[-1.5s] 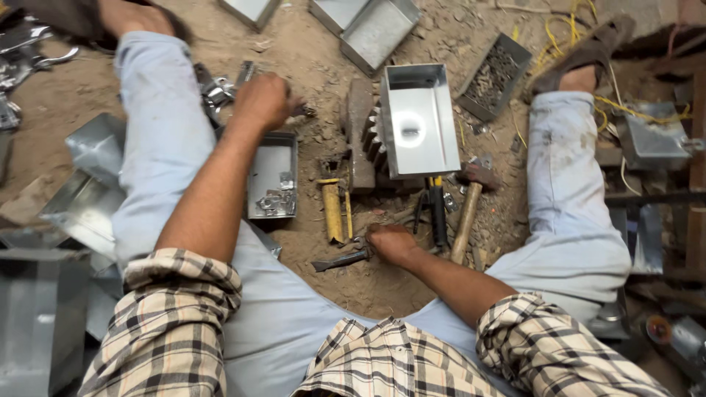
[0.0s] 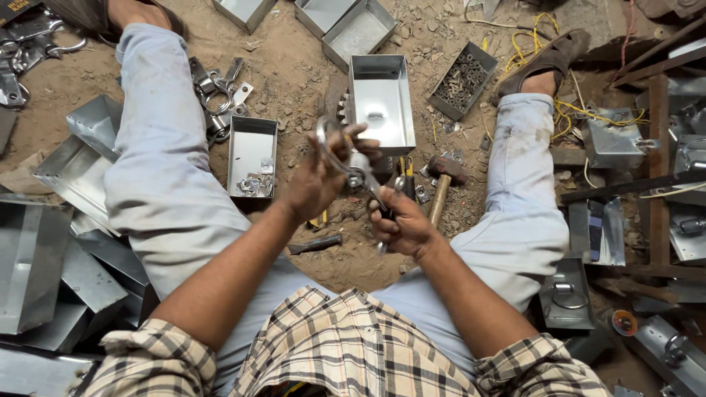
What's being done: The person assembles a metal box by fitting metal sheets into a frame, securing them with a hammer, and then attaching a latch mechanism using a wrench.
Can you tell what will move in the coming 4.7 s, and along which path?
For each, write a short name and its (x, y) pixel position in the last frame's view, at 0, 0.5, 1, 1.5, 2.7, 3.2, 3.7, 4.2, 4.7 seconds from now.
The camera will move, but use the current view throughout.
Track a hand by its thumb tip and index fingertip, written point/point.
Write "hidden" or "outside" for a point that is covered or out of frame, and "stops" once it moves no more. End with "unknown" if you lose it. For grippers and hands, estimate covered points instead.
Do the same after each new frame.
chrome ring latch: (340, 154) (320, 164) (329, 154) (340, 155) (323, 162) (316, 163) stops
small steel wrench: (381, 210) (372, 232) (373, 207) (365, 198) (345, 209) (339, 214) (356, 203) (344, 221) (324, 214)
left hand: (308, 133)/(363, 129) (298, 141)/(321, 150) (318, 136)/(329, 148) (319, 137)/(339, 154) (279, 139)/(309, 168) (268, 140)/(308, 169) (276, 136)/(304, 166) (269, 130)/(297, 163) (273, 132)/(302, 162)
right hand: (386, 188)/(377, 205) (365, 193)/(348, 211) (375, 194)/(358, 193) (360, 198)/(357, 182) (341, 195)/(336, 182) (342, 195)/(335, 201) (365, 188)/(349, 194) (351, 194)/(336, 200) (340, 186)/(314, 206)

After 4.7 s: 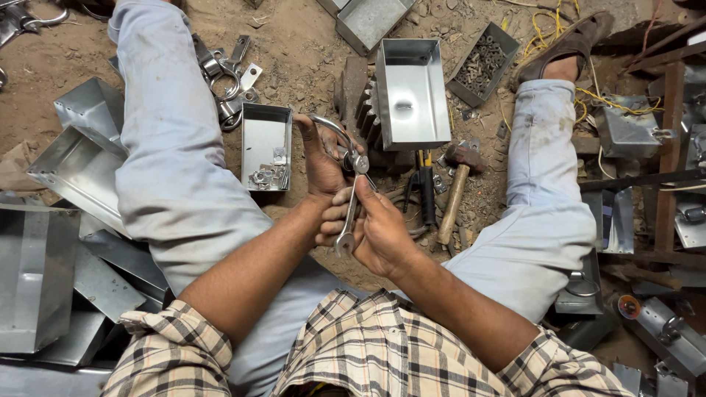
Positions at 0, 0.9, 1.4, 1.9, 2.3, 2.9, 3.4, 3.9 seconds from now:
chrome ring latch: (343, 147) (340, 143) (337, 146) (338, 147) (338, 150) (371, 160) (366, 151) (346, 142)
small steel wrench: (352, 207) (374, 188) (359, 203) (358, 198) (356, 196) (393, 183) (390, 186) (363, 195)
left hand: (298, 120)/(325, 151) (293, 114)/(319, 149) (287, 120)/(320, 156) (291, 122)/(323, 154) (299, 116)/(325, 149) (379, 122)/(366, 158) (353, 116)/(347, 157) (311, 108)/(329, 138)
right hand: (369, 177)/(341, 199) (376, 182)/(364, 198) (362, 181)/(349, 207) (363, 179)/(357, 210) (358, 186)/(358, 214) (382, 191)/(407, 184) (381, 183)/(387, 196) (370, 179)/(369, 211)

